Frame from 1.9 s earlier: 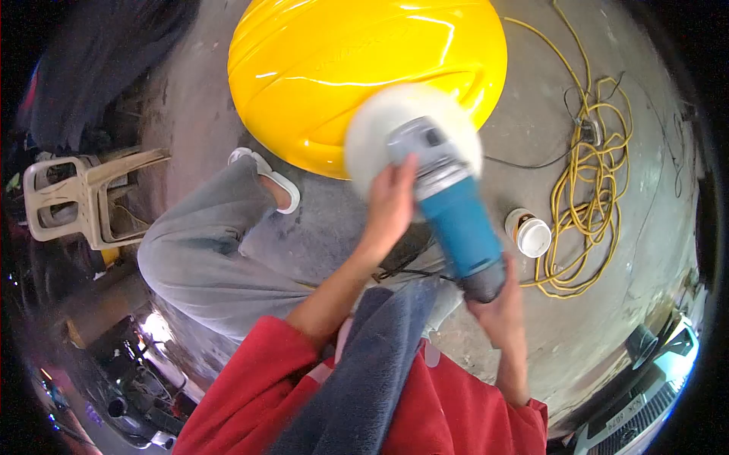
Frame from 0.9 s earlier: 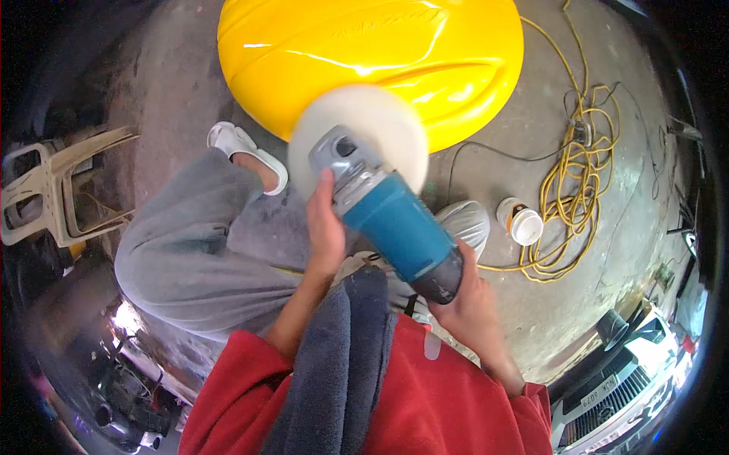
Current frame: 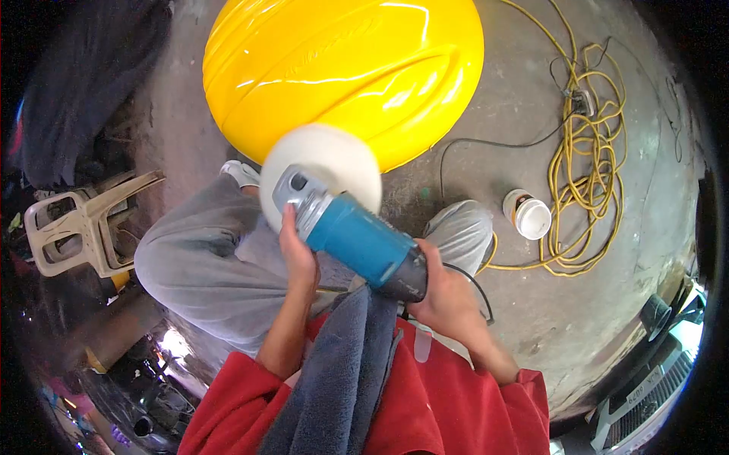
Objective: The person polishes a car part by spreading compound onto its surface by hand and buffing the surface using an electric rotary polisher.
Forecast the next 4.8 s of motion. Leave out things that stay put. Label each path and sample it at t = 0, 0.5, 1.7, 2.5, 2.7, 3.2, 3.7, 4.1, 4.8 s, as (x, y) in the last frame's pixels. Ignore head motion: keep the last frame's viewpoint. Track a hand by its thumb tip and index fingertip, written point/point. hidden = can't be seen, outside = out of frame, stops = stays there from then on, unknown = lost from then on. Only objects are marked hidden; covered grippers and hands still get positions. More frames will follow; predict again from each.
blue rotary polisher with wool pad: (336, 222) (464, 176) (360, 164) (416, 136) (427, 123) (426, 126) (368, 176) (370, 174) (413, 148)
left hand: (288, 207)/(306, 194) (427, 133)/(430, 160) (403, 146)/(368, 119) (453, 95)/(402, 77) (462, 84)/(417, 77) (453, 86)/(416, 69) (393, 156)/(348, 128) (398, 160)/(353, 129) (451, 130)/(401, 78)
right hand: (416, 301)/(424, 242) (483, 287)/(517, 235) (295, 224)/(333, 192) (354, 215)/(378, 187) (364, 209)/(389, 174) (359, 217)/(382, 185) (319, 259)/(346, 221) (313, 252)/(342, 217) (351, 229)/(380, 200)

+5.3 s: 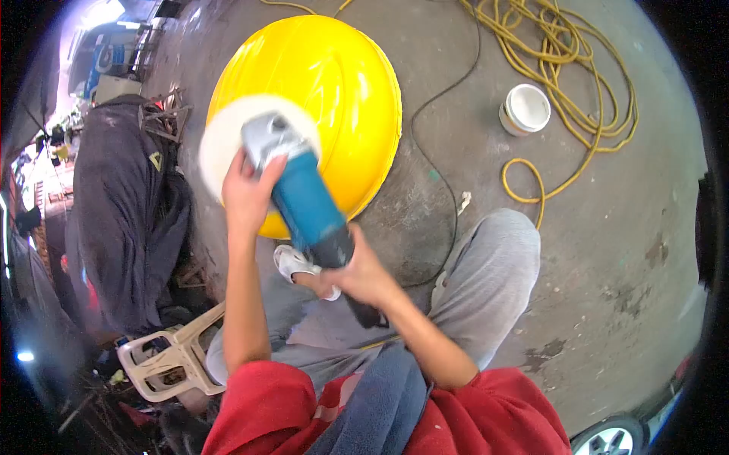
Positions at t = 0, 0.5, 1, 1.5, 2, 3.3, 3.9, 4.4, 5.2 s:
blue rotary polisher with wool pad: (292, 182) (299, 253) (341, 123) (315, 196) (306, 104) (195, 364) (204, 324) (211, 309) (207, 308)
yellow spare tire cover: (313, 114) (313, 114) (313, 114) (313, 114) (313, 114) (313, 114) (313, 125) (328, 127) (319, 127)
left hand: (282, 157)/(256, 144) (277, 263)/(261, 257) (324, 122)/(293, 122) (302, 195)/(270, 172) (300, 75)/(271, 67) (196, 389)/(200, 354) (202, 342)/(213, 317) (207, 323)/(220, 302) (205, 324)/(217, 306)
right hand: (318, 271)/(337, 223) (383, 294)/(369, 240) (424, 214)/(430, 157) (373, 283)/(389, 227) (302, 194)/(328, 172) (366, 188)/(372, 180) (323, 238)/(340, 226) (373, 237)/(382, 219) (393, 202)/(397, 186)

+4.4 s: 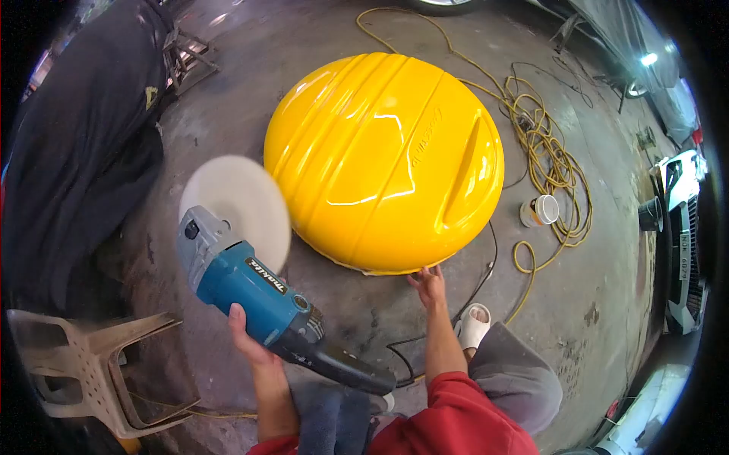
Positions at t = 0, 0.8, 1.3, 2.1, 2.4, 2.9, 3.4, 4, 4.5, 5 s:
blue rotary polisher with wool pad: (237, 282) (234, 278) (231, 279) (494, 294) (518, 327) (484, 316) (279, 275) (232, 401) (367, 448) outside
yellow spare tire cover: (384, 163) (383, 157) (379, 162) (359, 158) (370, 162) (371, 169) (393, 173) stops
left hand: (230, 304)/(249, 279) (232, 303)/(242, 283) (224, 303)/(244, 281) (248, 202)/(257, 208) (271, 193)/(280, 201) (272, 210)/(277, 213) (251, 302)/(268, 268) outside/(204, 372) outside/(336, 417) outside/(381, 453)
right hand: (421, 269)/(428, 256) (459, 238)/(460, 228) (450, 263)/(446, 257) (474, 343)/(471, 283) (499, 366)/(516, 308) (469, 364)/(480, 293) (290, 337)/(311, 255) (537, 205)/(555, 182) (535, 207)/(542, 184) (536, 180)/(555, 163)

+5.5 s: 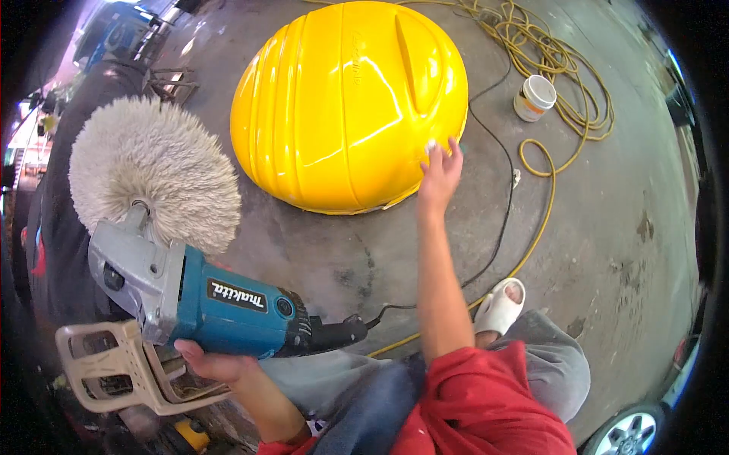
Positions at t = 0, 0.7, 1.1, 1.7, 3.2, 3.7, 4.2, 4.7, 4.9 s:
blue rotary polisher with wool pad: (205, 298) (187, 241) (185, 258) (188, 258) (184, 261) (194, 255) (190, 261) (180, 277) (185, 309)
left hand: (169, 342)/(181, 277) (168, 253)/(179, 228) (173, 265)/(178, 238) (180, 258)/(184, 236) (171, 258)/(183, 239) (180, 252)/(193, 240) (173, 255)/(184, 244) (151, 280)/(180, 263) (139, 330)/(176, 293)
right hand: (436, 144)/(450, 138) (318, 231)/(348, 220) (325, 255)/(366, 246) (278, 246)/(282, 211) (293, 279)/(289, 241) (322, 221)/(315, 201) (391, 232)/(373, 215) (309, 260)/(323, 219) (321, 231)/(329, 198)

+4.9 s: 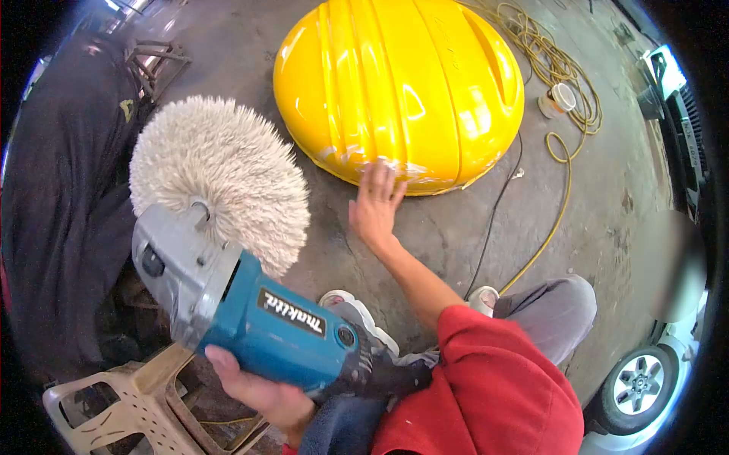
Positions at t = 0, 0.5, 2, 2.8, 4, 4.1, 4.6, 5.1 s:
blue rotary polisher with wool pad: (245, 309) (233, 303) (237, 317) (223, 303) (376, 164) (428, 183) (446, 210) (424, 220)
left hand: (191, 352)/(221, 291) (185, 344)/(218, 282) (185, 360)/(201, 290) (177, 345)/(196, 281) (337, 168)/(289, 87) (470, 183)/(399, 106) (478, 232)/(453, 192) (460, 245)/(445, 205)
right hand: (349, 207)/(360, 173) (330, 211)/(328, 198) (450, 162)/(459, 170) (365, 163)/(404, 145) (393, 294)/(444, 184) (391, 279)/(444, 207) (400, 269)/(411, 245) (365, 285)/(358, 255)

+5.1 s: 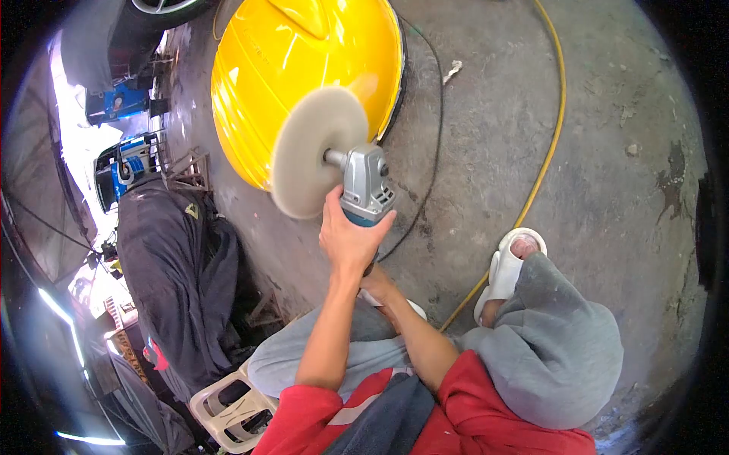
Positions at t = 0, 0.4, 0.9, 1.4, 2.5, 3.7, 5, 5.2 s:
blue rotary polisher with wool pad: (362, 199) (391, 163) (349, 217) (357, 164) (343, 234) (358, 174) (370, 189) (328, 232)
left hand: (389, 214)/(339, 188) (416, 188)/(372, 156) (376, 226)/(327, 206) (386, 171)/(328, 151) (359, 254)/(321, 229) outside (393, 216)/(342, 189) (356, 256)/(309, 231)
right hand: (342, 282)/(346, 252) (353, 257)/(350, 242) (343, 292)/(344, 264) (348, 253)/(356, 221) (321, 300)/(320, 282) (368, 253)/(377, 225) (345, 276)/(345, 250) (325, 304)/(326, 272)

